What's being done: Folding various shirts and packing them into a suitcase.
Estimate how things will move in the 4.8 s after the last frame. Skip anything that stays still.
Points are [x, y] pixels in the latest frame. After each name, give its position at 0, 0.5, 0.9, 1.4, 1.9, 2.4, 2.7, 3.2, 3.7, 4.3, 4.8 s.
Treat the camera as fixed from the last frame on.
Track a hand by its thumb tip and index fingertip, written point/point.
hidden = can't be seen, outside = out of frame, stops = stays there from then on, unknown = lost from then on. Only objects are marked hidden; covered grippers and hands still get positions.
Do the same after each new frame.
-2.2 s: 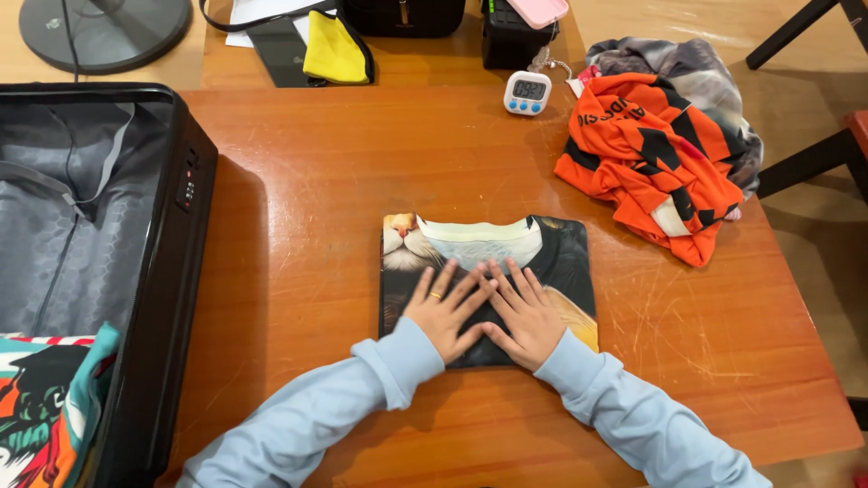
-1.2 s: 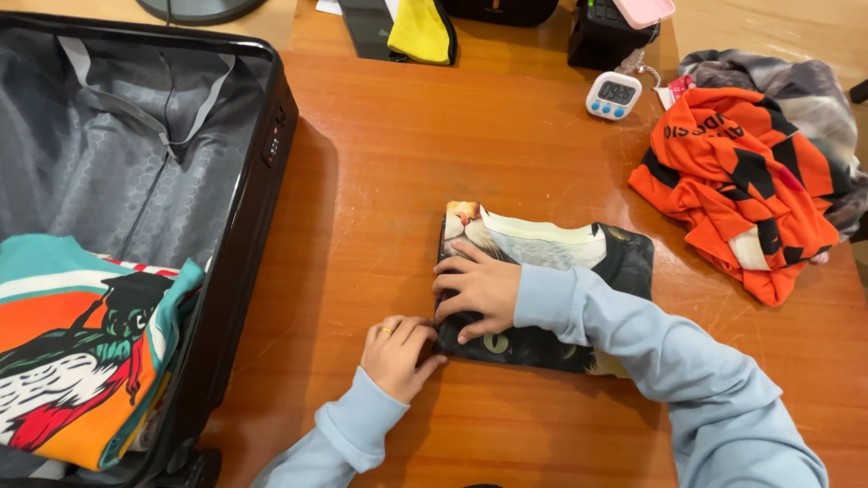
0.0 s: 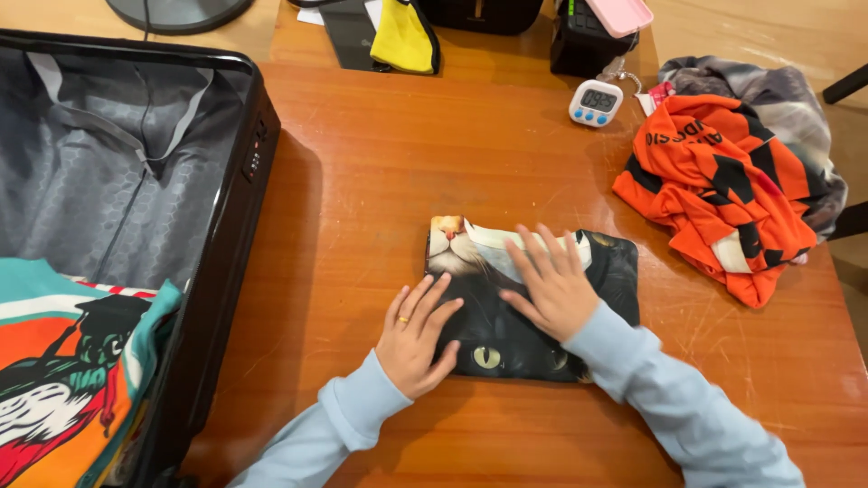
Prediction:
black cat-print shirt: [529, 304] [529, 304] [533, 303] [539, 305] [500, 281] [355, 265] [73, 277] [137, 180] stops
teal and orange bird-print shirt: [65, 373] [65, 373] [65, 373] [65, 373] [65, 373] [65, 373] [65, 373] [65, 373] [65, 373] [66, 320] [106, 308]
left hand: [455, 344]/[457, 299] [464, 282]/[464, 247] [476, 259]/[461, 217] [474, 269]/[455, 249] [424, 261]/[415, 242] [160, 298]/[148, 252] outside [34, 126]/outside [157, 267]/[114, 214] [143, 325]/[131, 358] [48, 307]/[79, 325]
right hand: [502, 293]/[506, 242] [583, 284]/[612, 238] [587, 280]/[598, 243] [607, 282]/[626, 275] [578, 275]/[572, 262] [451, 258]/[433, 229] [263, 286]/[238, 257] [216, 186]/[241, 98] [216, 235]/[242, 242] [253, 231]/[239, 218] [383, 204]/[373, 142]

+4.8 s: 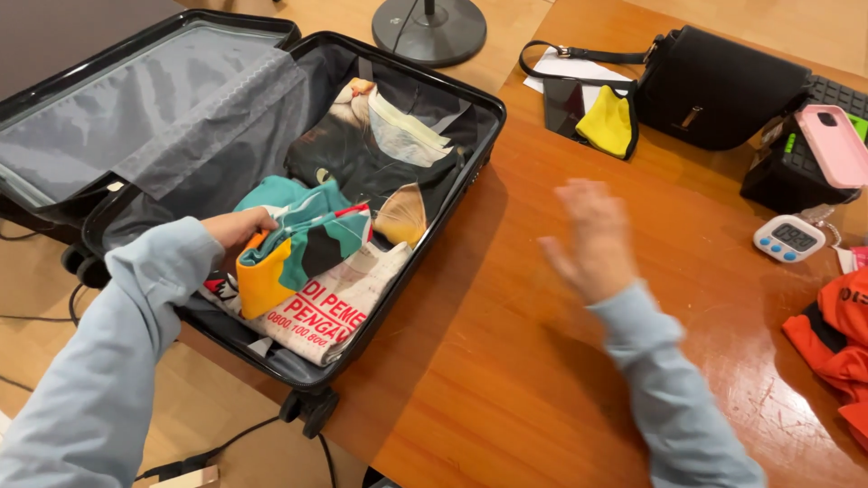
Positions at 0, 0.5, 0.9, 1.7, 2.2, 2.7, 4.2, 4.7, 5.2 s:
teal and orange bird-print shirt: [298, 244] [319, 261] stops
orange KPK shirt with black stripes: [833, 346] [833, 346] outside outside [857, 379] [830, 413] [708, 340] [708, 338] [712, 330]
left hand: [279, 227]/[288, 247] [572, 314]/[538, 299] [688, 381]/[706, 350] [723, 386]/[764, 332] [711, 350]/[727, 337] [676, 394]/[691, 348] [541, 293]/[558, 289] [608, 384]/[628, 358] [569, 290]/[591, 282]
right hand: [545, 241]/[563, 189] [768, 333]/[833, 317] [772, 348]/[788, 356] [723, 358]/[729, 340] [750, 362]/[750, 349] [748, 368]/[763, 369] [859, 415]/outside [849, 418]/outside [827, 405]/[812, 372]

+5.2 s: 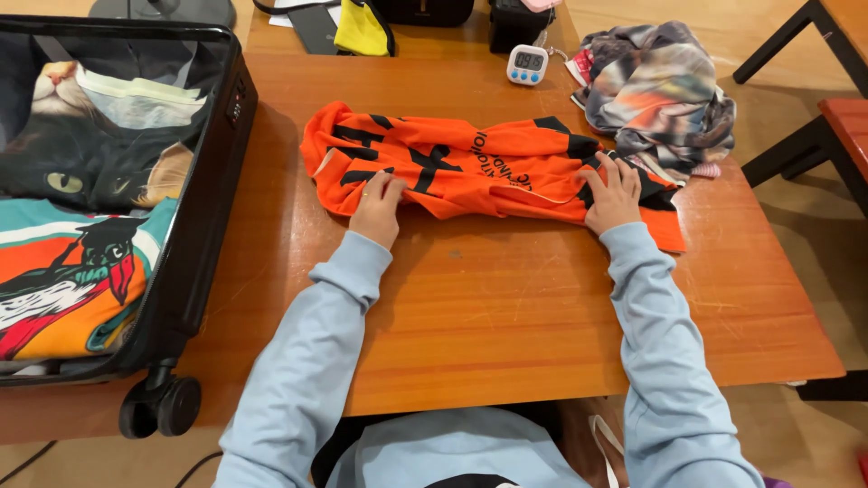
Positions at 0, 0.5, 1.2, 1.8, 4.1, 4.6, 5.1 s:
orange KPK shirt with black stripes: [486, 169] [484, 175] [495, 173] [455, 240] hidden hidden [487, 117]
left hand: [392, 203]/[404, 187] [320, 174]/[319, 154] [364, 195]/[377, 185] [302, 307]/[313, 285] unknown
right hand: [598, 198]/[580, 179] [629, 190]/[619, 156] [674, 165]/[677, 160] [589, 280]/[573, 234] unknown

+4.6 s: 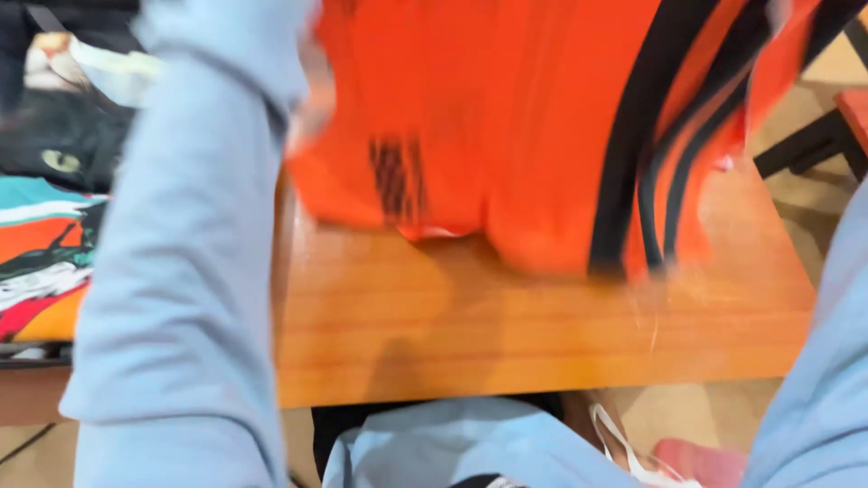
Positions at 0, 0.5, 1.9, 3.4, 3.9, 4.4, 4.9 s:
orange KPK shirt with black stripes: hidden [506, 107] [474, 228] [467, 218] stops

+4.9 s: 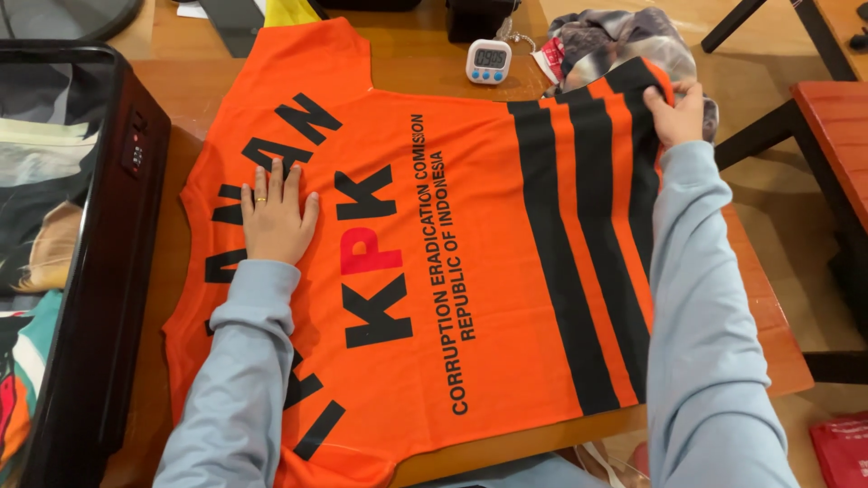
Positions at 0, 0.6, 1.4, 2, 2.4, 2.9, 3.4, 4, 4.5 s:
orange KPK shirt with black stripes: [431, 258] [437, 262] [444, 263] [442, 274] [442, 272] [429, 257] [432, 277] [443, 269] [434, 265]
left hand: [313, 196]/[294, 165] [404, 137]/[385, 109] [433, 145]/[413, 109] [473, 220]/[461, 175] [459, 208]/[449, 167] [408, 272]/[395, 222] [352, 462]/[325, 396] outside [163, 311]/[169, 308]
right hand: [653, 88]/[673, 80] [662, 95]/[657, 76] [625, 106]/[642, 76] [573, 198]/[594, 155] [637, 195]/[670, 164] [710, 356]/[737, 359] [726, 374]/[766, 368] [767, 385]/[779, 364] [711, 238]/[721, 209]

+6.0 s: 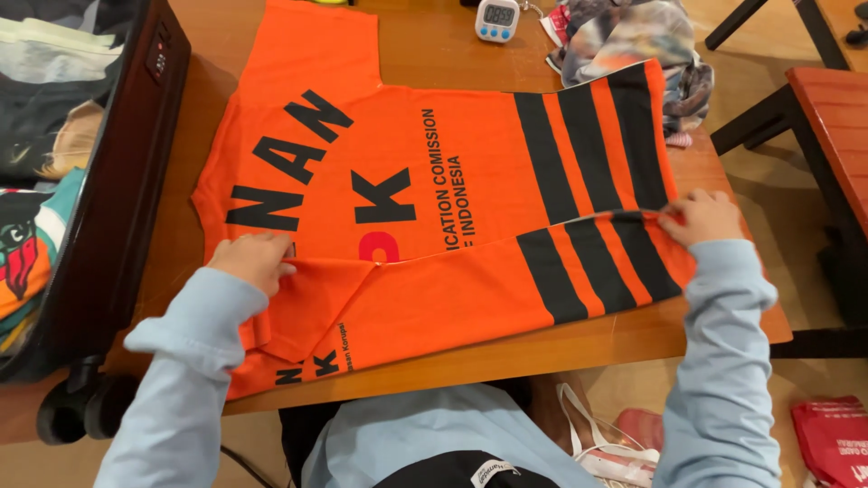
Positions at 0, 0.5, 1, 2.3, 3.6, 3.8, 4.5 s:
orange KPK shirt with black stripes: [441, 230] [436, 211] [427, 207] [428, 234] [431, 247] stops
left hand: [291, 271]/[284, 249] [342, 264]/[322, 208] [301, 342]/[297, 322] [337, 320]/[336, 293] [361, 333]/[339, 269] [351, 325]/[336, 269] [378, 258]/[366, 208]
right hand: [662, 220]/[661, 206] [679, 238]/[711, 222] [702, 282]/[726, 285] [691, 269]/[692, 263] [642, 278]/[672, 246] [669, 244]/[685, 215] [684, 197]/[715, 177]

